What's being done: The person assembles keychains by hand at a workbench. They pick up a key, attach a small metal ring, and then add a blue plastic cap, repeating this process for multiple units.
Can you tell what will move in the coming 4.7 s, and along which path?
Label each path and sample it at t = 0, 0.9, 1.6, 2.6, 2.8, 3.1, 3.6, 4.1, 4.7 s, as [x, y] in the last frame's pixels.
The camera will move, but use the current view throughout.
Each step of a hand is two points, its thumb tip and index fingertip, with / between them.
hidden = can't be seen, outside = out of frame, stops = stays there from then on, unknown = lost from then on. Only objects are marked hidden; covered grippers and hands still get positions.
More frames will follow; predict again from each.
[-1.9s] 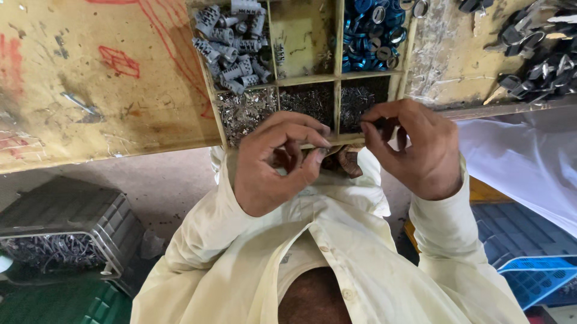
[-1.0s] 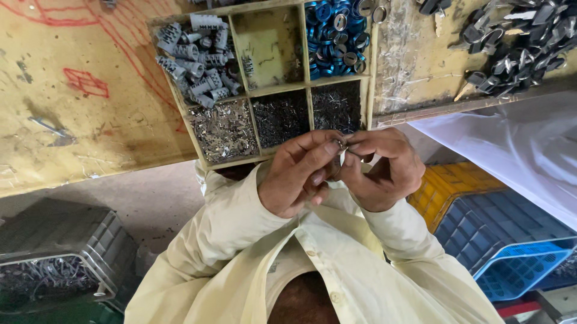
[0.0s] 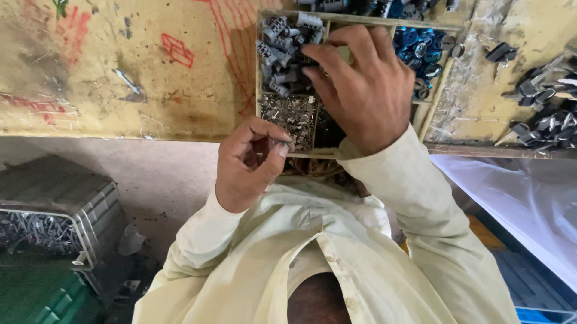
gray lock cylinder: hidden [345, 160] [345, 160] [364, 161] [369, 160] [370, 155] [368, 158] [370, 181] [374, 176]
blue cap: hidden hidden hidden hidden hidden [397, 143] [368, 163] [382, 184] [392, 180]
small metal lock shutter: [285, 143] [338, 154] [341, 153] hidden hidden hidden hidden hidden hidden
left hand: [284, 149]/[282, 139] [338, 168]/[325, 156] [336, 168]/[323, 157] [351, 179]/[362, 159] [358, 178]/[370, 158] [361, 173]/[373, 139] [355, 171]/[369, 144] [368, 197]/[379, 176] [372, 184]/[386, 169]
right hand: [312, 67]/[311, 51] [362, 161]/[356, 151] [356, 162]/[358, 151] [433, 80]/[438, 76] [422, 87]/[430, 77] [397, 147]/[405, 136] [376, 169]/[385, 158] [387, 191]/[399, 177] [448, 181]/[464, 170]

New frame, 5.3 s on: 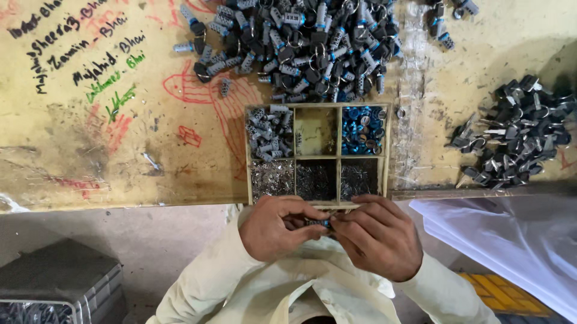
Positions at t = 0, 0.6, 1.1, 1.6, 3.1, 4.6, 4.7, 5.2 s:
gray lock cylinder: [314, 222] [393, 160] [387, 155] stops
blue cap: [325, 223] [363, 186] [393, 156] stops
black-headed keys on a ring: [333, 227] [406, 173] [401, 164] stops
small metal lock shutter: hidden hidden [280, 193] [297, 195] [316, 209] [323, 199] [322, 198] [320, 193]
left hand: [326, 234]/[328, 218] [280, 194]/[276, 189] [281, 201]/[278, 187] [286, 202]/[289, 193] [309, 214]/[313, 206] [313, 204]/[316, 198] stops
right hand: [339, 228]/[340, 225] [383, 160]/[389, 152] [319, 198]/[309, 171] [314, 196]/[306, 185] [324, 212]/[324, 206] [333, 205]/[333, 199] [334, 205]/[333, 199] [333, 197]/[335, 188]

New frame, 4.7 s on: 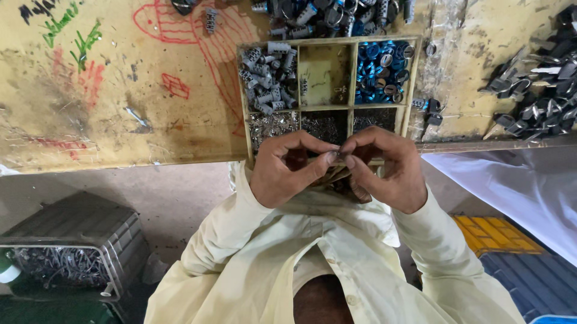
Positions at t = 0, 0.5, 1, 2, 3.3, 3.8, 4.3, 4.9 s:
gray lock cylinder: hidden hidden hidden hidden hidden [332, 162] [324, 169] [323, 169]
small metal lock shutter: [338, 154] [335, 149] [338, 161] [349, 144] [269, 146] [314, 163] [319, 159] hidden
left hand: [327, 161]/[330, 154] [327, 158]/[329, 151] [332, 172]/[332, 163] [336, 148]/[347, 150] [264, 152]/[264, 143] [306, 173]/[303, 164] [314, 179]/[303, 168] [322, 181]/[320, 171]
right hand: [351, 162]/[350, 155] [351, 154]/[355, 143] [379, 145]/[385, 135] [358, 156]/[374, 154] [269, 56]/[259, 20] [328, 161]/[345, 146] [326, 169]/[337, 162] [340, 178]/[349, 174]

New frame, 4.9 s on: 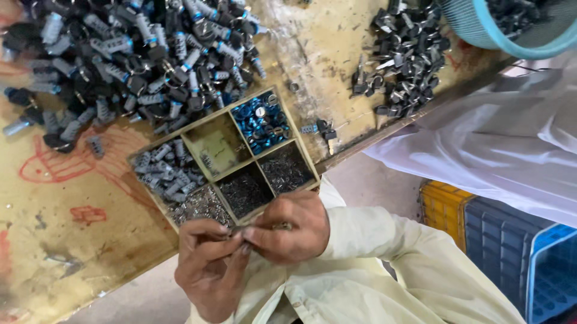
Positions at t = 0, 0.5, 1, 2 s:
gray lock cylinder: [238, 234] [219, 222] [235, 217] [241, 207]
left hand: [249, 241]/[240, 235] [220, 234]/[218, 224] [236, 229]/[230, 211] [245, 218]/[242, 199]
right hand: [254, 235]/[250, 233] [260, 223]/[252, 215] [270, 167]/[265, 160] [248, 137]/[245, 124]

